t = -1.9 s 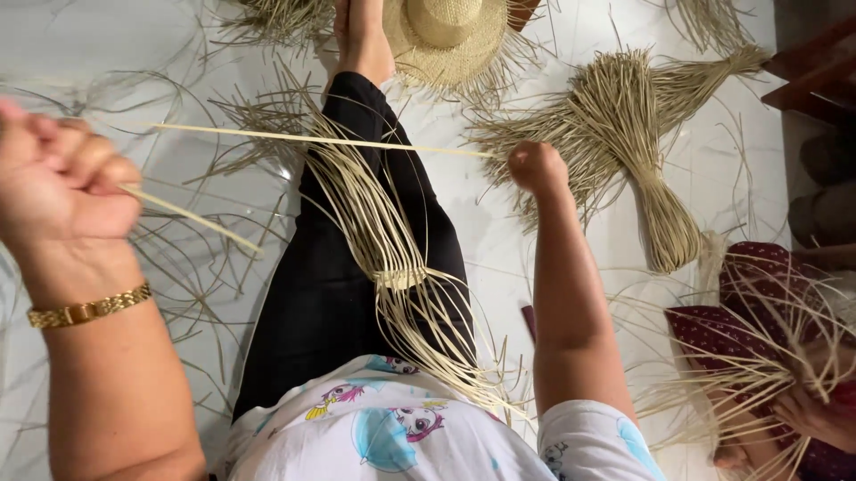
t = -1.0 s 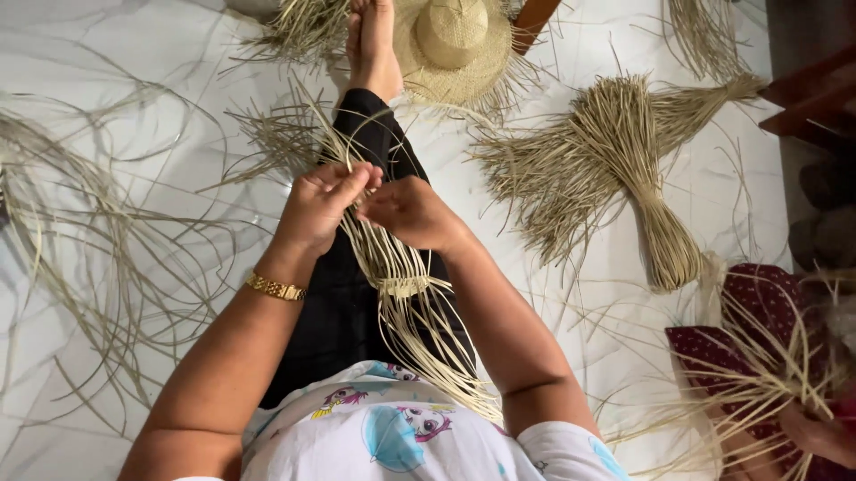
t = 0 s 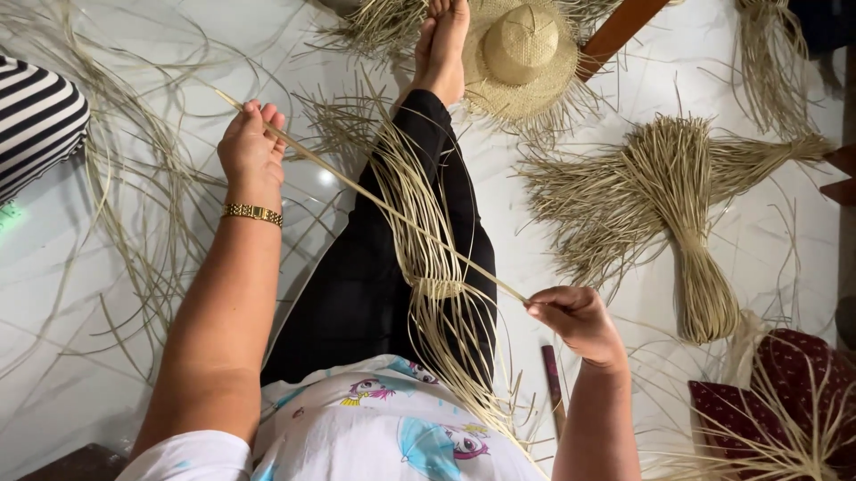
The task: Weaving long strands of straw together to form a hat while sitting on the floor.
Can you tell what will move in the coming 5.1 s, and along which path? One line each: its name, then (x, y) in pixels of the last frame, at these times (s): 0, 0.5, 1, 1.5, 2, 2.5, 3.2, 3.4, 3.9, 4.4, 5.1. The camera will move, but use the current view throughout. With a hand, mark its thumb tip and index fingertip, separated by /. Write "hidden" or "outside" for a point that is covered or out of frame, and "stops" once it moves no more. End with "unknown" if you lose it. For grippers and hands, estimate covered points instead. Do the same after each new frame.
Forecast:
partly woven straw piece: (436, 287) (436, 287) (436, 287) (437, 283) (430, 284) (441, 280) (435, 284) (436, 284) (443, 286) (442, 290) (449, 300)
long straw strand: (391, 211) (404, 201) (464, 264) (435, 273) (424, 281) (413, 289) (407, 310) (405, 314) (409, 330) hidden hidden
left hand: (246, 101)/(255, 101) (258, 90)/(260, 87) (478, 281)/(466, 291) (428, 275)/(423, 275) (431, 278)/(427, 278) (422, 267)/(422, 271) (431, 268)/(430, 273) (434, 269)/(431, 275) (435, 280)/(435, 275) (440, 280)/(437, 284) (448, 291)/(447, 292)
right hand: (532, 310)/(529, 312) (659, 320)/(650, 308) (454, 266)/(452, 261) (446, 274)/(448, 273) (436, 277)/(427, 277) (471, 290)/(484, 280) (441, 279)/(441, 269) (441, 276)/(441, 273) (447, 266)/(437, 269) (444, 287)/(443, 285) (457, 280)/(451, 280)

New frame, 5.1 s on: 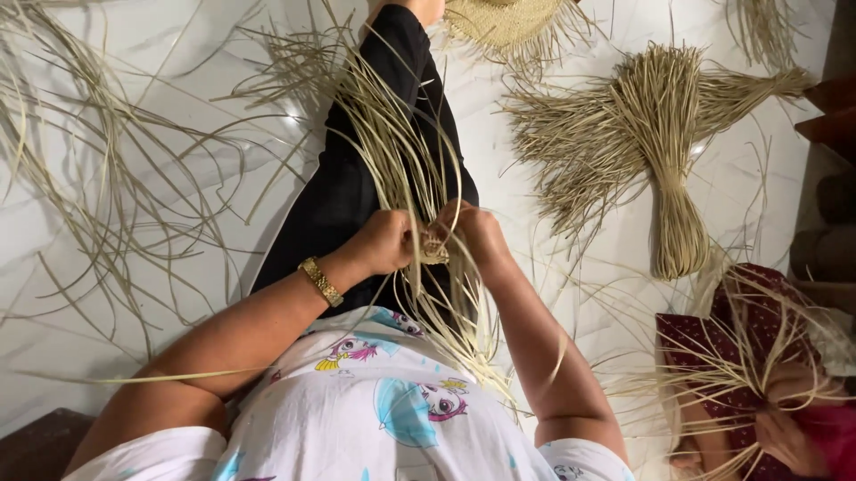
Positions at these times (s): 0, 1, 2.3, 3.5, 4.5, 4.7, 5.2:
partly woven straw piece: (432, 249) (431, 238) (437, 244) (440, 224) (442, 237) stops
left hand: (430, 240)/(430, 240) (423, 233)/(428, 229) (437, 245)/(433, 241) (438, 222)/(436, 216) (452, 244)/(442, 234) (451, 247)/(444, 240) (458, 224)/(452, 228)
right hand: (440, 227)/(433, 228) (431, 239)/(435, 233) (441, 256)/(444, 253) (447, 216)/(442, 208) (453, 246)/(453, 243) (461, 240)/(460, 240) (458, 265)/(456, 254)

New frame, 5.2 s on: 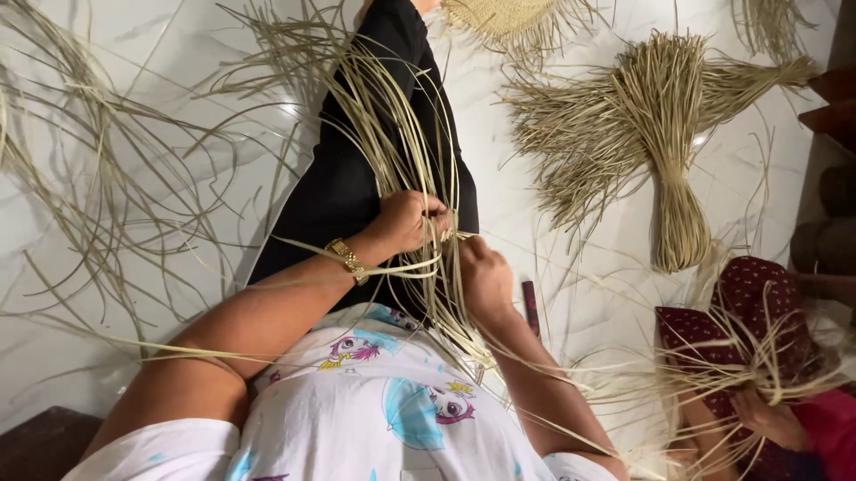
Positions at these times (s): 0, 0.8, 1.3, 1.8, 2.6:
partly woven straw piece: (444, 234) (424, 226) (430, 224) (437, 227) (439, 208)
left hand: (457, 220)/(450, 224) (444, 202)/(441, 199) (438, 180)/(426, 182) (398, 94)/(380, 133) (401, 198)/(394, 200)
right hand: (456, 261)/(454, 250) (402, 234)/(429, 213) (449, 338)/(450, 330) (501, 403)/(518, 400) (553, 197)/(562, 204)

